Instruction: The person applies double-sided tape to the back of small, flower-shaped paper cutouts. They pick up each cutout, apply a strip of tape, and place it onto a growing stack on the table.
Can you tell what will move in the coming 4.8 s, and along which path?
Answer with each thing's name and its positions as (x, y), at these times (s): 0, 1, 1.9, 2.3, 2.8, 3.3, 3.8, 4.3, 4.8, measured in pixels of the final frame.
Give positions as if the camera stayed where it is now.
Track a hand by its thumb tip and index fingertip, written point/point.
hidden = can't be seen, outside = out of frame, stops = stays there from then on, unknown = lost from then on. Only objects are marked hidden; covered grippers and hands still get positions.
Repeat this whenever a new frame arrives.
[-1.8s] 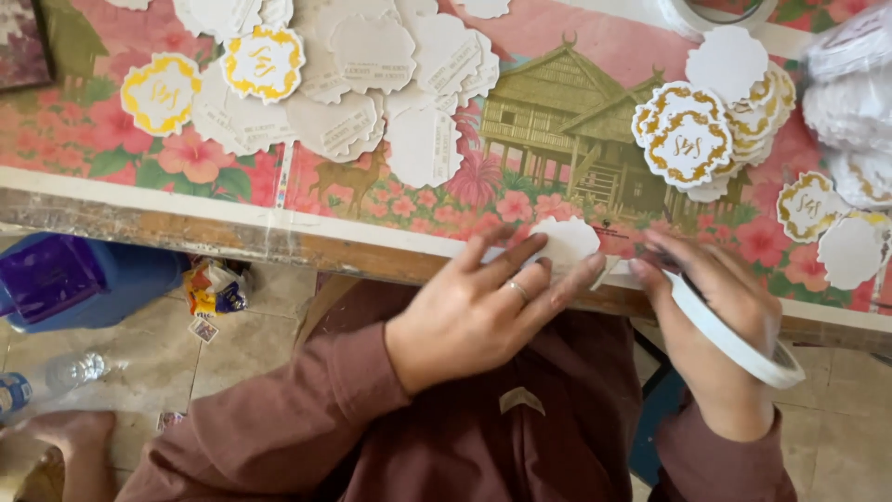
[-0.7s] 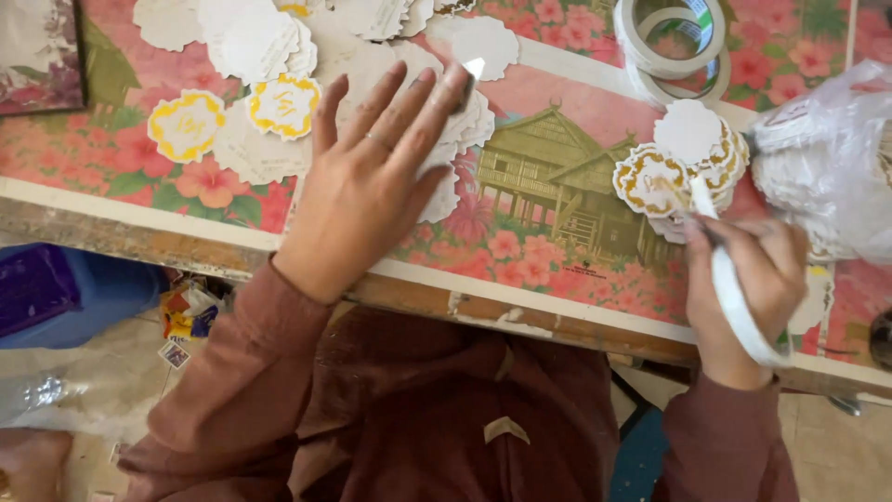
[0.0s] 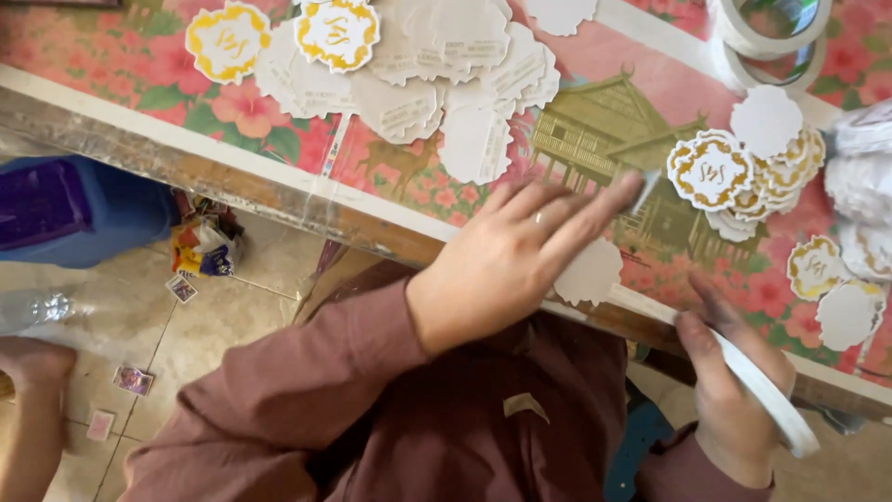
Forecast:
white double-sided tape roll: (767, 397) (730, 380) (779, 310) (804, 321) (801, 393) (737, 369) (732, 362) (725, 414) (771, 403)
small metal cutter blade: (643, 191) (603, 288) (551, 83) (629, 144) (654, 168) (616, 261) (617, 288) (615, 298) (542, 77)
flower-shaped paper cutout: (585, 269) (592, 265) (444, 42) (444, 42) (444, 42) (444, 42) (444, 42) hidden hidden
flower-shaped paper cutout: (709, 170) (709, 170) (709, 170) (744, 197) (623, 265) (596, 249) (602, 252) (581, 261) hidden
left hand: (566, 240)/(629, 194) (604, 345)/(609, 281) (454, 100)/(561, 56) (542, 148)/(628, 127) (596, 253)/(654, 163) (553, 282)/(605, 253) (566, 294)/(614, 274) (580, 307)/(617, 286) (481, 115)/(516, 93)
right hand: (687, 313)/(701, 286) (659, 284)/(673, 266) (742, 198)/(742, 199) (746, 226)/(754, 222) (718, 302)/(731, 277) (645, 295)/(642, 254) (635, 277)/(640, 250) (684, 368)/(678, 355) (768, 286)/(770, 255)

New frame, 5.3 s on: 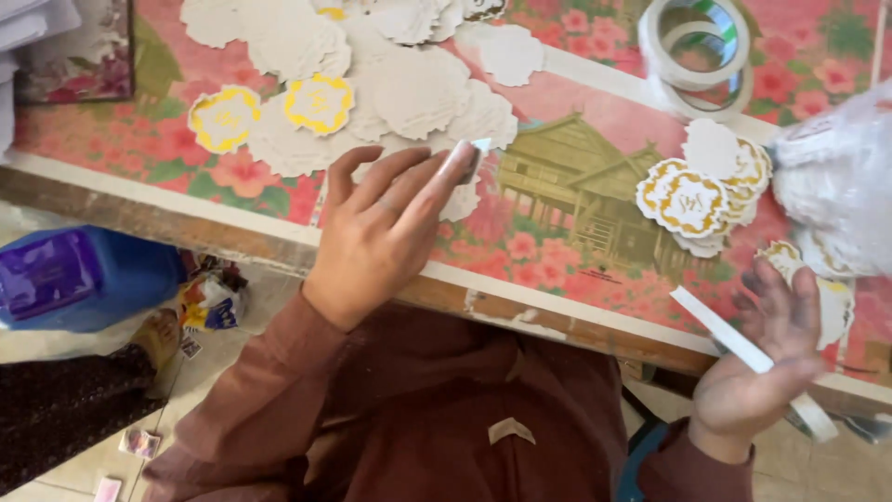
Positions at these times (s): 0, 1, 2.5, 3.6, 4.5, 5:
white double-sided tape roll: (787, 390) (843, 375) (780, 429) outside (721, 335) (703, 444)
small metal cutter blade: (475, 156) (485, 203) (674, 255) (631, 216) (611, 265) (615, 288)
flower-shaped paper cutout: hidden hidden (600, 246) (586, 253) (580, 249) (577, 255)
left hand: (425, 181)/(467, 150) (501, 208)/(506, 182) (597, 247)/(683, 238) (593, 283)/(633, 209) (534, 283)/(599, 251) (600, 360)/(625, 270)
right hand: (803, 348)/(809, 277) (765, 310)/(781, 281) (754, 352)/(758, 334) outside (624, 270)/(617, 243) (647, 348)/(642, 348)

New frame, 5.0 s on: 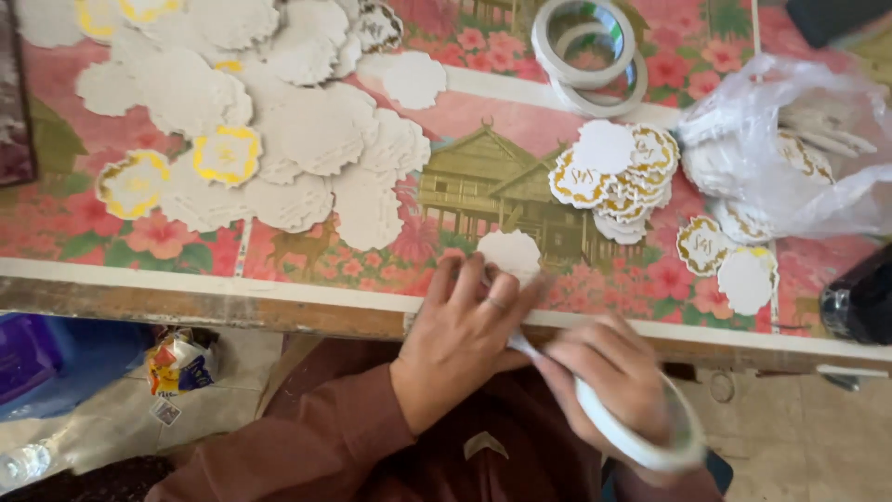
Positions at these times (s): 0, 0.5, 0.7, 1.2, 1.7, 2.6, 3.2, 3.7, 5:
white double-sided tape roll: (638, 425) (733, 243) (767, 177) (663, 252) (677, 271) (689, 330) (704, 350) (638, 392) (628, 364)
small metal cutter blade: (541, 287) (543, 289) (509, 384) (412, 142) (525, 213) (517, 237) (548, 207) (563, 366) (528, 300)
flower-shaped paper cutout: (507, 259) (510, 272) (475, 353) (231, 191) stops
flower-shaped paper cutout: hidden hidden hidden hidden (613, 153) (629, 219) (604, 271) (565, 341) (514, 282)
left hand: (541, 359)/(543, 269) (531, 344)/(541, 286) (476, 365)/(494, 362) (398, 210)/(387, 139) (495, 248)/(519, 202) (494, 268)/(517, 229) (549, 287)/(546, 199) (543, 353)/(567, 348) (493, 327)/(517, 293)
right hand: (577, 340)/(573, 340) (819, 88)/(813, 100) (689, 149)/(687, 141) (593, 205)/(608, 172) (637, 185)/(621, 180) (659, 243)/(654, 244) (627, 292)/(654, 270) (584, 343)/(610, 339) (543, 303)/(539, 311)

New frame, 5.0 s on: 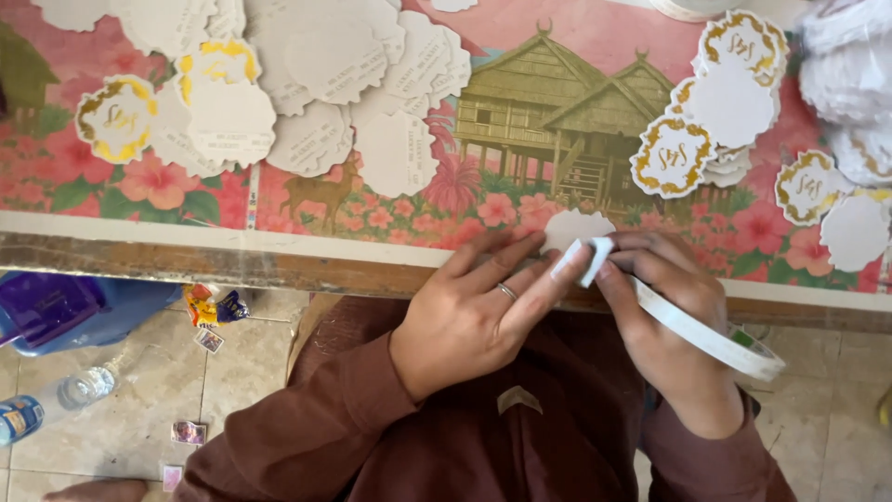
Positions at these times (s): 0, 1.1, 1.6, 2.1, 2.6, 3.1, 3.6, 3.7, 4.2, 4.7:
white double-sided tape roll: (711, 337) (766, 270) (763, 274) (796, 299) (783, 256) (771, 275) (746, 278) (755, 270) (810, 277) (817, 299)
small metal cutter blade: (594, 259) (610, 330) (531, 228) (457, 133) (607, 94) (597, 74) (588, 86) (573, 79) (548, 121) (545, 107)
flower-shaped paper cutout: (577, 237) (562, 267) hidden hidden hidden hidden hidden hidden hidden hidden
flower-shaped paper cutout: (672, 156) (676, 153) (722, 158) (777, 142) (654, 174) (629, 201) (632, 195) (598, 190) (536, 218) (543, 215)
flower-shaped paper cutout: hidden hidden hidden hidden hidden hidden (631, 183) (649, 160) (687, 132) (687, 132)
left hand: (546, 290)/(581, 251) (543, 299)/(589, 303) unknown
right hand: (605, 259)/(598, 268) (663, 194)/(702, 141) (681, 189)/(725, 158) (787, 169)/(806, 149) (708, 163)/(725, 162) (682, 199)/(682, 188) (673, 193)/(699, 198) (719, 166)/(741, 170) (840, 159)/(880, 134) (828, 182)/(846, 155)

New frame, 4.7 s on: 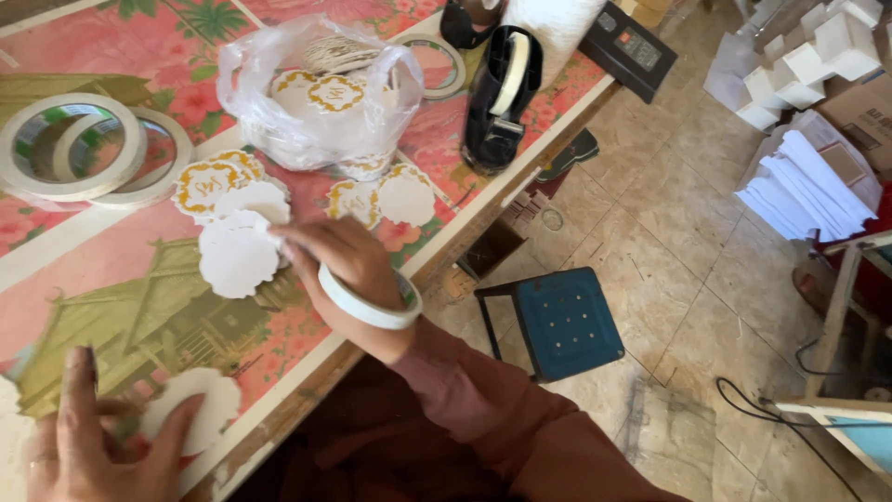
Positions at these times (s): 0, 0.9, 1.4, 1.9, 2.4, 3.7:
white double-sided tape roll: (369, 300) (373, 343) (388, 344) (342, 373) (303, 416) (379, 322)
small metal cutter blade: (88, 365) (173, 448) outside outside (141, 476) outside
flower-shaped paper cutout: (192, 410) outside outside outside outside outside
flower-shaped paper cutout: (237, 258) (237, 258) (237, 258) (237, 258) (237, 258) (268, 300)
left hand: (197, 397)/(76, 357) (192, 487)/(135, 466) (122, 462)/outside outside outside/(120, 486) outside
right hand: (285, 252)/(271, 235) (291, 340)/(284, 313) (303, 339)/(302, 309) (260, 387)/(245, 360) (214, 431)/(192, 404) (302, 276)/(288, 286)

